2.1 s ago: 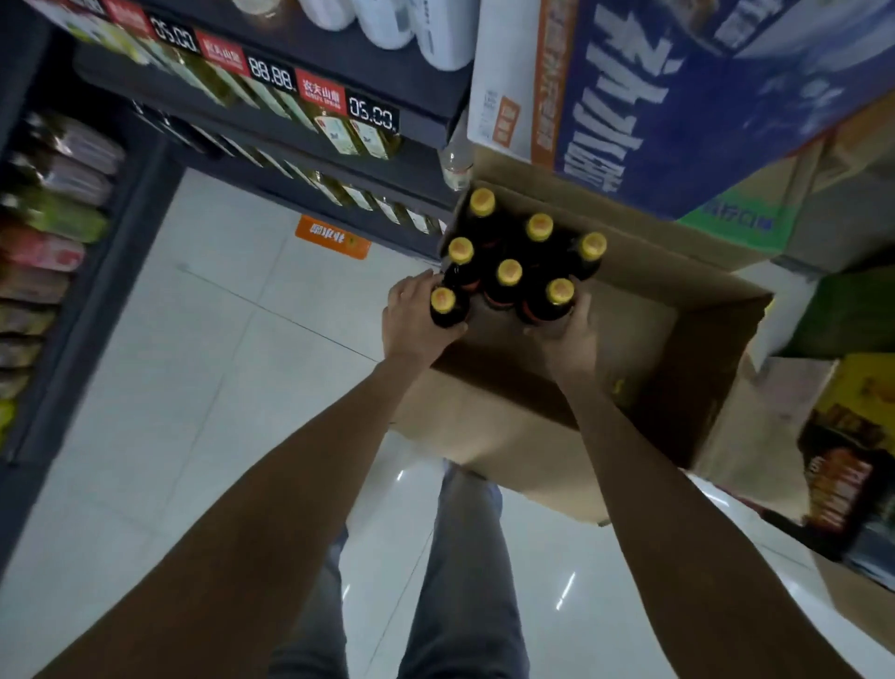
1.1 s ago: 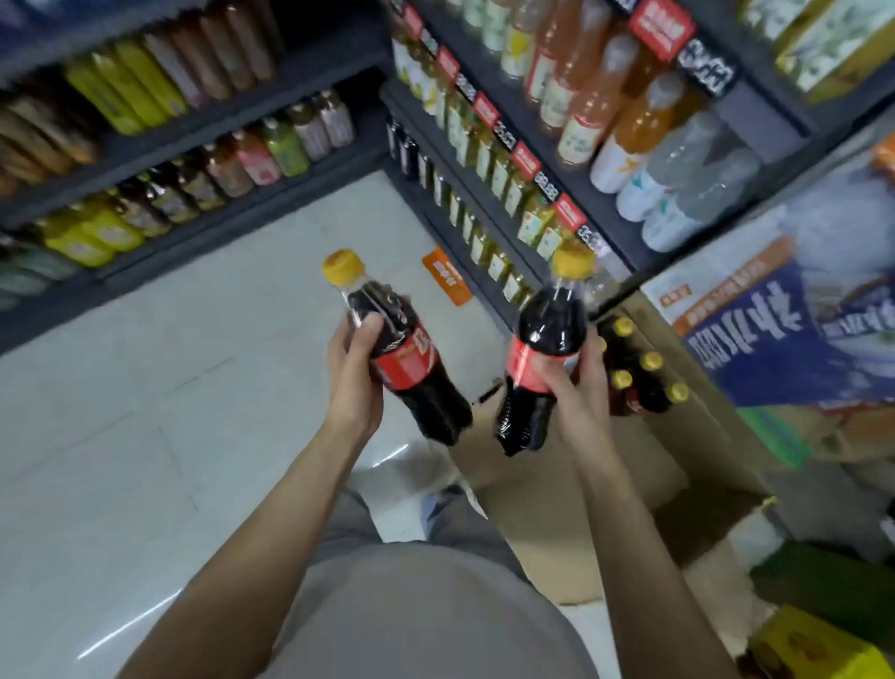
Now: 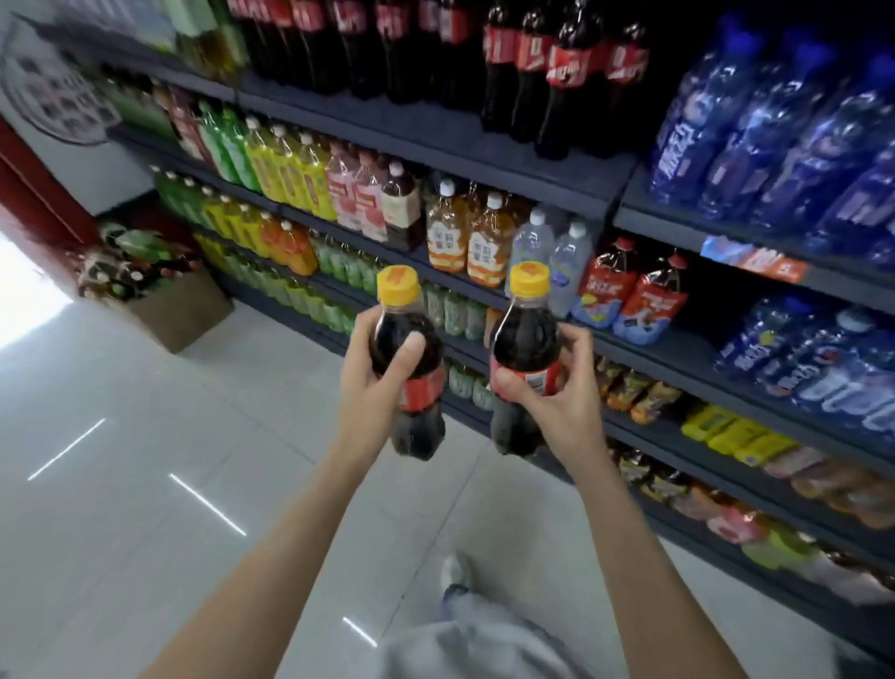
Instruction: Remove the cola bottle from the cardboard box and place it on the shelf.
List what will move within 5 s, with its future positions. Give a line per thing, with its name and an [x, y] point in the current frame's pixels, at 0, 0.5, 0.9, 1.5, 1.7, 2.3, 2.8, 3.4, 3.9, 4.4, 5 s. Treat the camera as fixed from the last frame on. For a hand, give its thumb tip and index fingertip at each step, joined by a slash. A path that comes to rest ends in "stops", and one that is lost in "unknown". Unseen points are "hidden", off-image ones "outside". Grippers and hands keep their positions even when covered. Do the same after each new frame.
cola bottle with yellow cap: [410, 367] [363, 28] [387, 16] [395, 26] [410, 23] [414, 25] stops
cola bottle with yellow cap: [524, 364] [461, 44] [428, 18] [442, 44] [445, 49] [455, 34] stops
left hand: [420, 336]/[413, 314] [372, 15]/[372, 24] [414, 7]/[408, 8] [416, 88]/[392, 41] [430, 78]/[406, 38] [429, 82]/[409, 44] [415, 123]/[426, 117] [539, 596]/[552, 606] outside unknown
right hand: [490, 375]/[537, 333] [443, 56]/[480, 25] [415, 31]/[451, 7] [427, 75]/[471, 40] [429, 87]/[471, 50] [448, 70]/[485, 33] [445, 174]/[459, 163] outside outside unknown

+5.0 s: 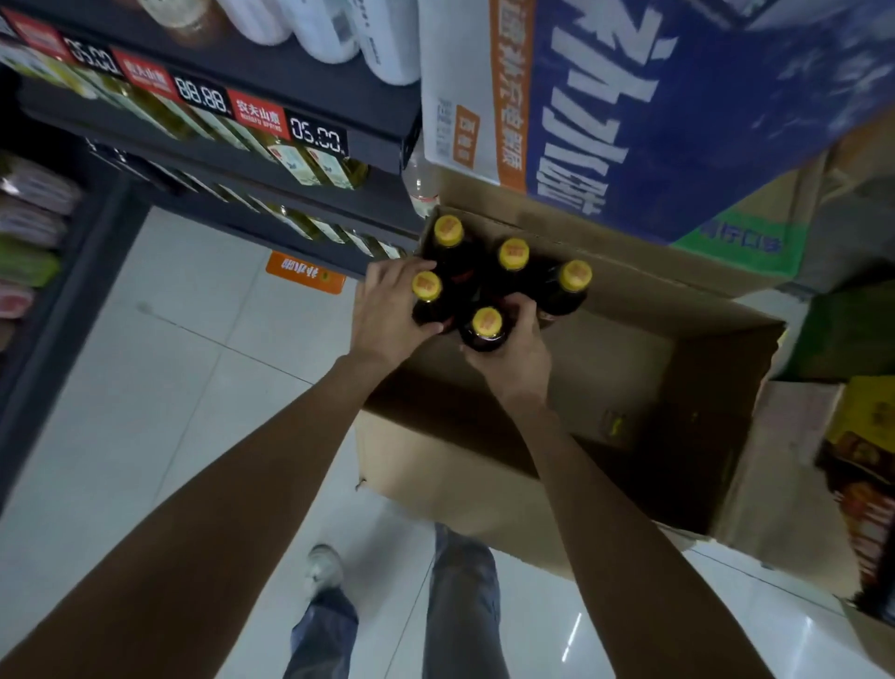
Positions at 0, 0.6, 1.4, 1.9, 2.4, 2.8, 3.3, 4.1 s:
cola bottle with yellow cap: [434, 297] [446, 318] [354, 365] outside hidden hidden hidden hidden
cola bottle with yellow cap: [487, 326] [529, 337] [508, 444] outside hidden hidden hidden hidden
cola bottle with yellow cap: [564, 288] [563, 289] [535, 347] outside hidden hidden hidden hidden
left hand: [443, 326]/[430, 265] [458, 344]/[440, 293] [377, 399]/[337, 321] outside unknown
right hand: [463, 347]/[505, 306] [501, 343]/[548, 305] [481, 402]/[481, 328] unknown

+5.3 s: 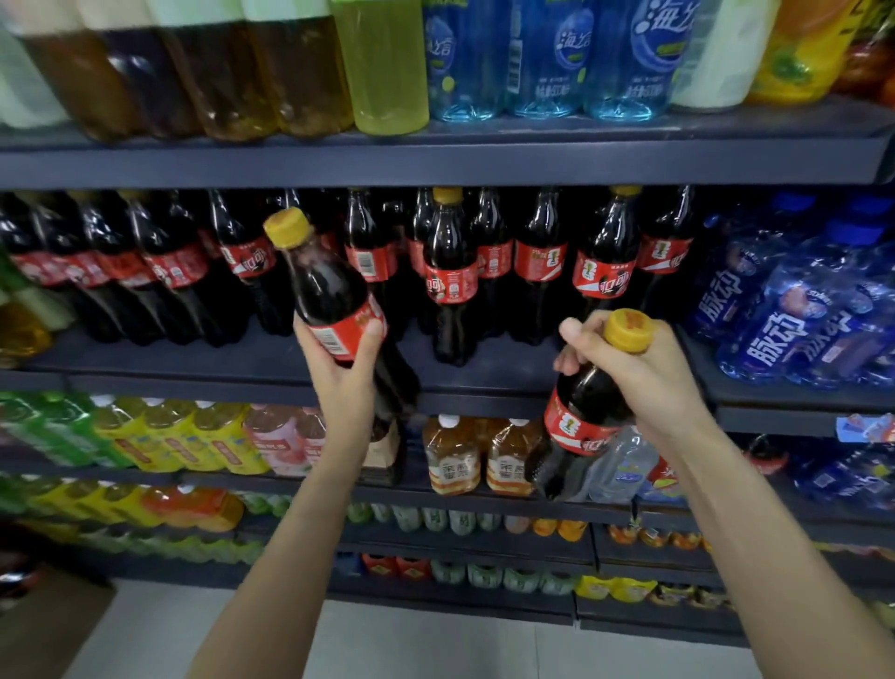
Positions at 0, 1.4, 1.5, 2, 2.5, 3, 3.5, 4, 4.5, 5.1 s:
cola bottle with yellow cap: [585, 409] [515, 283] [513, 283] [515, 273] stops
cola bottle with yellow cap: [340, 315] [403, 280] stops
left hand: [379, 318]/[315, 291] [464, 319]/[373, 277] [465, 318]/[374, 278] [414, 324]/[357, 288] [629, 491]/[637, 466] outside unknown
right hand: [556, 325]/[572, 364] [491, 321]/[560, 254] [487, 319]/[554, 254] [490, 331]/[556, 285] [628, 519]/[625, 477] outside unknown

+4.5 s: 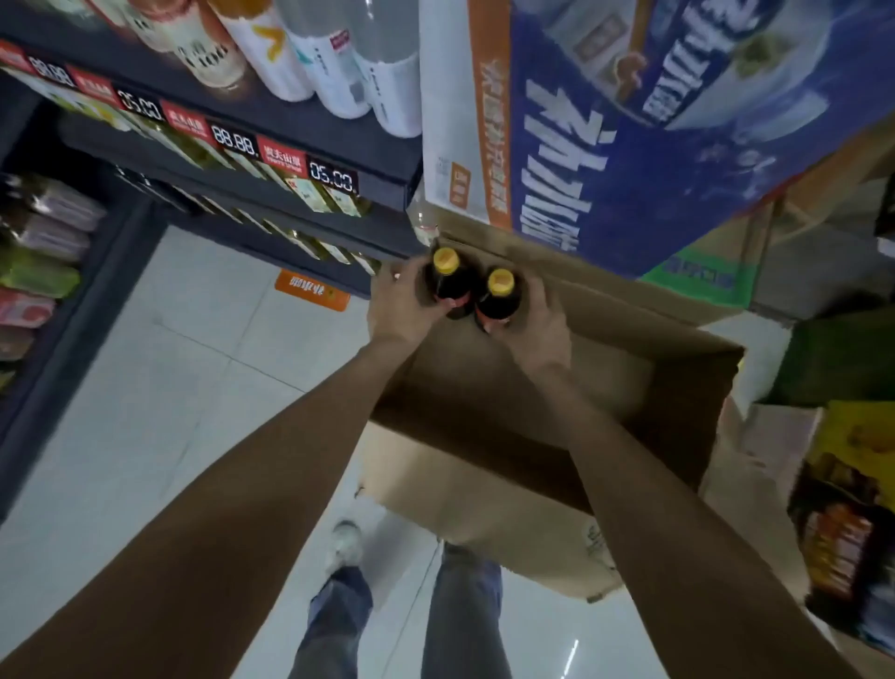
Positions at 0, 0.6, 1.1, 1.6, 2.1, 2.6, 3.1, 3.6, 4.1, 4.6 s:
cola bottle with yellow cap: [450, 281] [427, 338] outside outside hidden hidden hidden hidden hidden hidden
cola bottle with yellow cap: [496, 300] [496, 312] outside outside hidden hidden hidden hidden hidden hidden
left hand: [450, 300]/[426, 263] [451, 352]/[417, 319] outside unknown
right hand: [485, 319]/[524, 271] [479, 339]/[518, 281] outside outside unknown

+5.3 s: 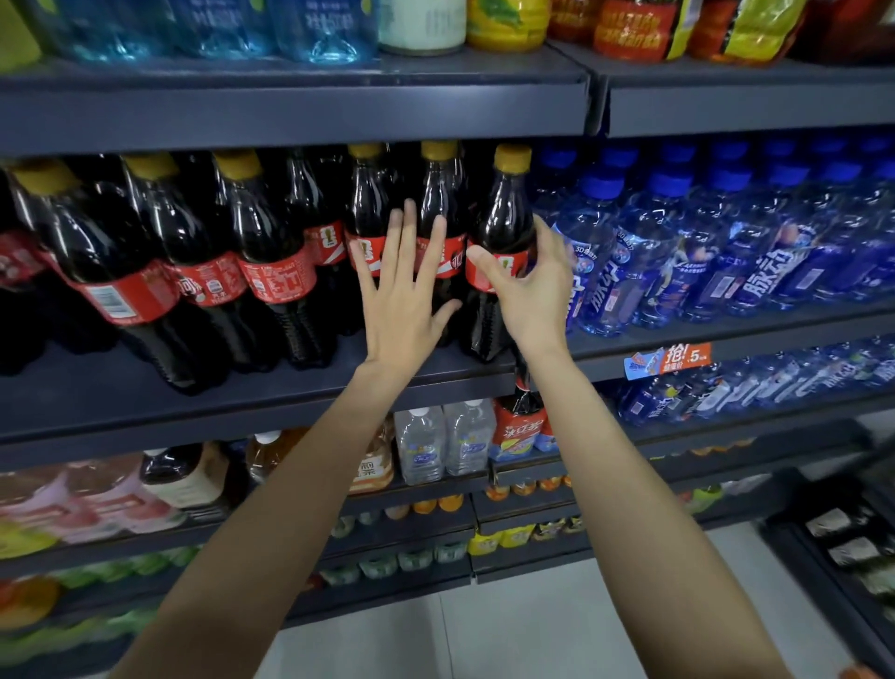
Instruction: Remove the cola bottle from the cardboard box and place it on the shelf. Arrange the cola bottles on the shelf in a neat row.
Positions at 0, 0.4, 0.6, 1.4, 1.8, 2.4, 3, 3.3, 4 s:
cola bottle with yellow cap: [17, 259] [17, 259] [17, 259] [17, 259] outside outside outside outside [11, 247]
left hand: [454, 299]/[428, 213] [450, 297]/[423, 211] [447, 297]/[421, 216] outside outside outside outside outside outside
right hand: [473, 247]/[522, 215] [478, 317]/[518, 278] [474, 316]/[522, 276] outside outside [6, 332]/[15, 280] outside [17, 335]/outside [55, 320]/outside

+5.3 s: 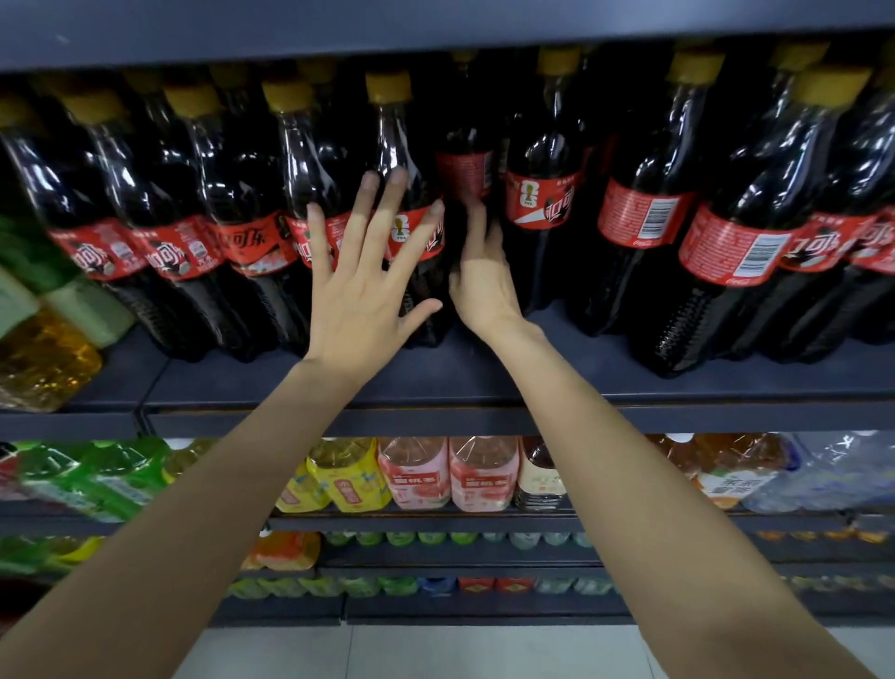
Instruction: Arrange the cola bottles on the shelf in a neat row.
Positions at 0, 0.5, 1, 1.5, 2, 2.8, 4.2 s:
cola bottle with yellow cap: [540, 196] [540, 196] [540, 196] [540, 196] [540, 196] [521, 214] [480, 178]
cola bottle with yellow cap: [466, 172] [447, 182] [445, 184] [439, 150] hidden hidden hidden
left hand: [433, 290]/[427, 192] [433, 294]/[426, 194] [428, 282]/[421, 187] [391, 307]/[374, 187] [375, 298]/[371, 197] [430, 293]/[387, 204] [439, 281]/[385, 191]
right hand: [460, 272]/[458, 187] [449, 266]/[439, 210] [420, 258]/[464, 215] [391, 301]/[439, 226] [389, 319]/[444, 237] [492, 277]/[566, 203] [471, 239]/[513, 197]

